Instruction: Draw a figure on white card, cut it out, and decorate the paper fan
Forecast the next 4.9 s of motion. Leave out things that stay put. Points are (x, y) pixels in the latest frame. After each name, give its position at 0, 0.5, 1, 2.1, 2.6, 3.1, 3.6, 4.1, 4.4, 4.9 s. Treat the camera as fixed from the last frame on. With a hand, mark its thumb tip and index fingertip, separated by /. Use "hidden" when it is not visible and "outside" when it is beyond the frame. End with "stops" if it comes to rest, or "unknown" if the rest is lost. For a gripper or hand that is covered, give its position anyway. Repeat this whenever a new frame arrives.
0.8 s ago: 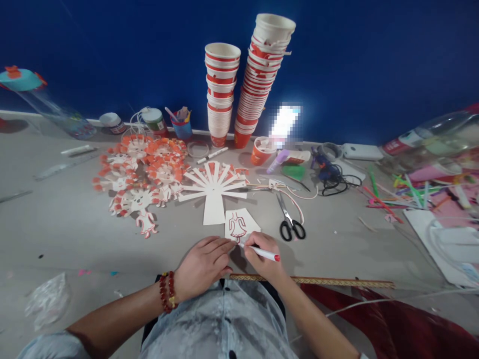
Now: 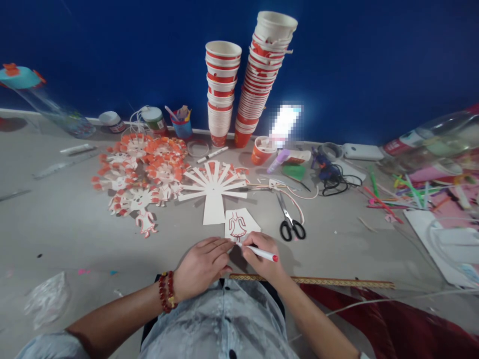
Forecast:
white marker with red end: (260, 252) (260, 251) (265, 250) (269, 246) stops
right hand: (245, 246)/(247, 252) (248, 244)/(248, 251) (250, 241)/(252, 248) (255, 239)/(256, 246) stops

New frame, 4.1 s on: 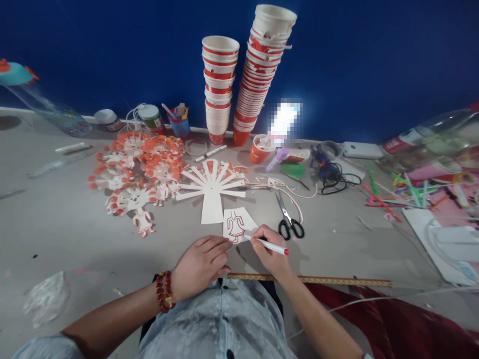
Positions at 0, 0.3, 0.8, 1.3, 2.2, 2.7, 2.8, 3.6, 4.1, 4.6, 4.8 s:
left hand: (229, 268)/(225, 264) (229, 268)/(225, 264) (229, 267)/(226, 263) (229, 268)/(226, 264) (228, 268)/(226, 263) (229, 267)/(225, 264) (228, 267)/(226, 264) (229, 267)/(226, 263) (229, 269)/(225, 265) (238, 272)/(235, 265) (238, 273)/(234, 266)

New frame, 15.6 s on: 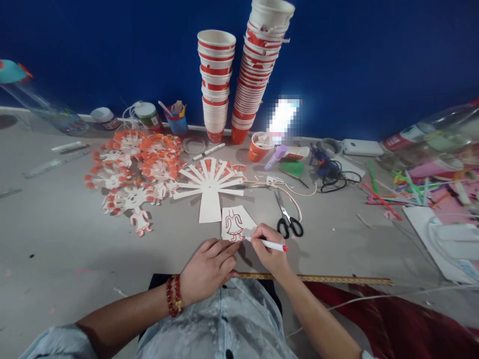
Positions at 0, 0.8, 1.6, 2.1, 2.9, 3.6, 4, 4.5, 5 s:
white marker with red end: (268, 243) (267, 244) (282, 246) (275, 293) (262, 306) (241, 308) (248, 293) (276, 206) (277, 214)
white card with red figure drawing: (237, 223) (236, 223) (238, 224) (239, 227) (239, 227) (239, 227) (239, 227) (238, 229) (234, 235)
red and white marker cap: hidden hidden hidden (226, 280) (225, 304) hidden hidden (273, 195) (276, 195)
left hand: (235, 272)/(233, 263) (236, 272)/(233, 264) (236, 274)/(233, 268) (237, 280)/(231, 277) (241, 298)/(232, 288) (226, 261)/(221, 277) (231, 262)/(248, 254) (218, 233)/(220, 233) (235, 238)/(233, 228)
right hand: (256, 237)/(258, 247) (256, 236)/(258, 246) (266, 232)/(266, 234) (256, 275)/(257, 287) (263, 291)/(254, 288) (228, 295)/(239, 305) (237, 280)/(240, 286) (255, 220)/(258, 222) (261, 235)/(256, 237)

